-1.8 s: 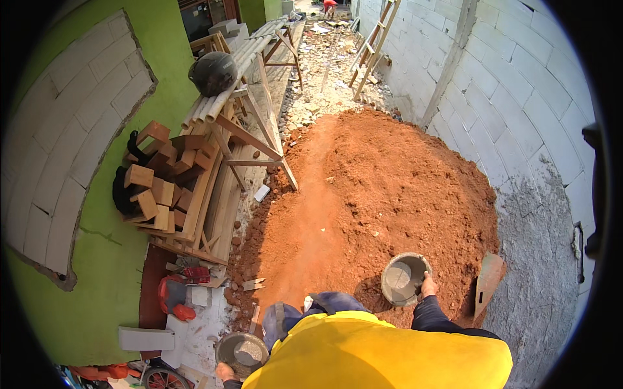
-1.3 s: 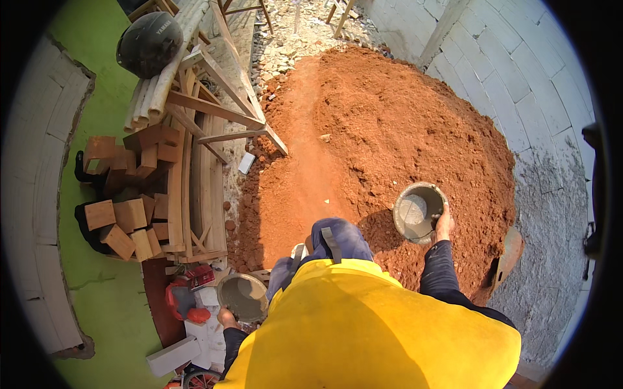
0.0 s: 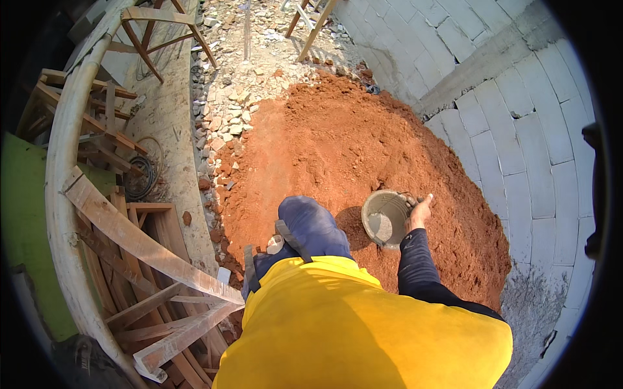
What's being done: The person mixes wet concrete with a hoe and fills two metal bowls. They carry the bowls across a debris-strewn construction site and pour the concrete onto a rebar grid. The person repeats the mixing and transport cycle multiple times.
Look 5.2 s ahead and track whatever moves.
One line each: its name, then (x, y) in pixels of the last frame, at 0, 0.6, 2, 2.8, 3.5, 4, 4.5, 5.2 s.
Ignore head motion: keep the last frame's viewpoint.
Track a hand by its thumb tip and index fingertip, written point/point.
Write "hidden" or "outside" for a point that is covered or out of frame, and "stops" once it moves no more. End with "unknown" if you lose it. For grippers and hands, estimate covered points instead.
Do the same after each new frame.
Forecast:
cement-coated bucket: hidden (228, 211) hidden (201, 5) outside outside outside outside
cement-coated bucket: (387, 218) (370, 107) outside outside outside outside outside outside
left hand: (223, 293)/(226, 294) (219, 216)/(222, 221) (208, 35)/(211, 37) (193, 5)/(194, 6) outside outside outside outside
right hand: (431, 195)/(418, 201) (398, 106)/(390, 117) outside outside outside outside outside outside

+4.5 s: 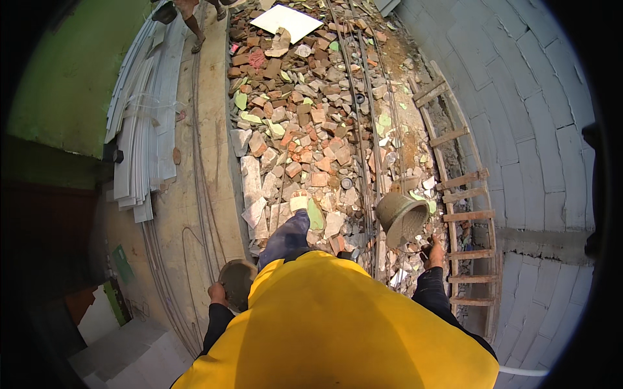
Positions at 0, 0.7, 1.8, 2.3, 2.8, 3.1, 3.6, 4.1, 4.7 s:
cement-coated bucket: (237, 283) (241, 114) (257, 6) (277, 1) outside outside outside outside outside
cement-coated bucket: (402, 219) (411, 155) (384, 30) outside outside outside outside outside outside
left hand: (219, 282)/(223, 284) (224, 104)/(224, 108) outside/(245, 2) outside outside outside outside outside outside
right hand: (434, 236)/(427, 239) (436, 146)/(431, 152) (395, 20)/(399, 27) outside outside outside outside outside outside

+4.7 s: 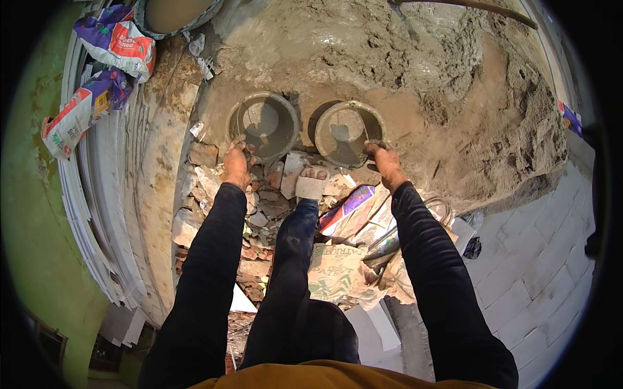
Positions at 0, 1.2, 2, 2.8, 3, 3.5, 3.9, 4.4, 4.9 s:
wooden-handled hoe: (459, 5) (459, 5) (459, 5) (461, 9) (462, 27) (482, 21) (462, 12) (475, 36) (480, 31)
left hand: (241, 145)/(243, 141) (378, 146)/(366, 144) (338, 196)/(322, 192) (511, 9)/(509, 22) (519, 41)/(519, 44) (518, 86)/(504, 78) (486, 42)/(474, 31) (507, 86)/(498, 77) (512, 74)/(499, 64)
right hand: (368, 143)/(368, 144) (441, 198)/(445, 191) (499, 213)/(501, 205) outside/(490, 8) (467, 13)/(462, 22) (483, 11)/(486, 20) outside (478, 24)/(477, 29) (477, 21)/(479, 27)

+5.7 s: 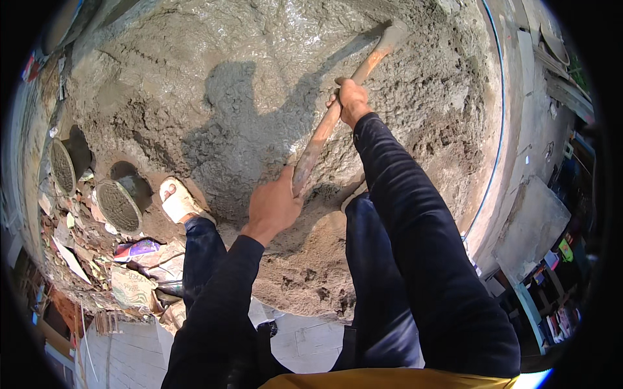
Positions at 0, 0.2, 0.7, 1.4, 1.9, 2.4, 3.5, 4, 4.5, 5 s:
wooden-handled hoe: (339, 105) (314, 141) (357, 137) (286, 192) (237, 196) (29, 240) (106, 160) (223, 63) (235, 184) (118, 215)
left hand: (301, 197)/(292, 168) (291, 261)/(278, 241) (342, 277)/(336, 260) (303, 294)/(302, 297) (191, 371)/(247, 381) unknown
right hand: (342, 78)/(341, 84) (299, 135)/(302, 142) (340, 133)/(351, 133) (272, 175)/(289, 160) (231, 168)/(241, 176) (47, 213)/(49, 215) (90, 231)/(95, 217) (217, 69)/(236, 55) (246, 190)/(259, 178) (136, 195)/(146, 201)

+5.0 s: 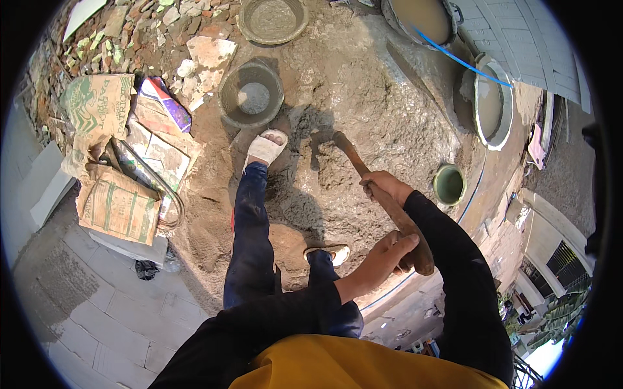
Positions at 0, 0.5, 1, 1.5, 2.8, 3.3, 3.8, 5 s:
wooden-handled hoe: (378, 190) (370, 96) (305, 84) (394, 160) (401, 182) (351, 191) (396, 194) (361, 203)
left hand: (413, 236)/(412, 248) (457, 260)/(443, 236) (307, 200)/(300, 194) (363, 246)/(356, 240) (371, 224)/(365, 225) (326, 250)/(320, 251) (371, 226)/(364, 226) (321, 249)/(315, 243)
right hand: (361, 177)/(363, 186) (350, 85)/(355, 87) (289, 105)/(295, 99) (381, 171)/(385, 174) (393, 177)/(399, 181) (340, 194)/(346, 195) (391, 184)/(393, 187) (357, 192)/(354, 198)

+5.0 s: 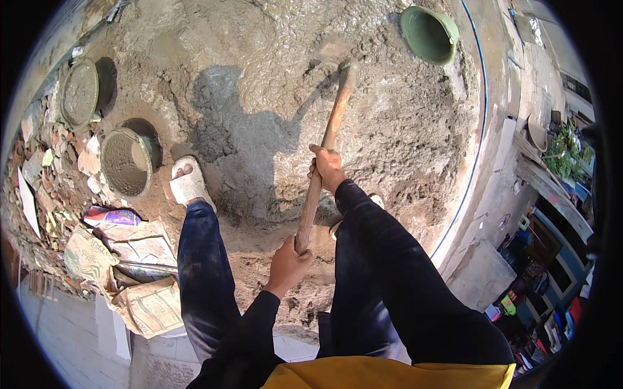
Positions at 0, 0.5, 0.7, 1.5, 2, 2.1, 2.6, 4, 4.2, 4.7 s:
wooden-handled hoe: (324, 156) (360, 121) (318, 172) (310, 181) (359, 152) (325, 177) (266, 229) (289, 205) (261, 221) (79, 294)
left hand: (308, 254)/(297, 250) (333, 207)/(323, 201) (308, 281)/(299, 280) (318, 292)/(309, 288) (338, 222)/(330, 224) (307, 249)/(299, 248) (232, 355)/(222, 341) (331, 293)/(352, 290) (283, 341)/(335, 329) unknown
right hand: (310, 145)/(314, 153) (353, 103)/(353, 115) (303, 178)/(308, 188) (297, 190)/(304, 198) (347, 141)/(348, 139) (316, 161)/(320, 161) (247, 225)/(259, 223) (285, 183)/(292, 187) (266, 185)/(274, 190) (98, 256)/(103, 246)

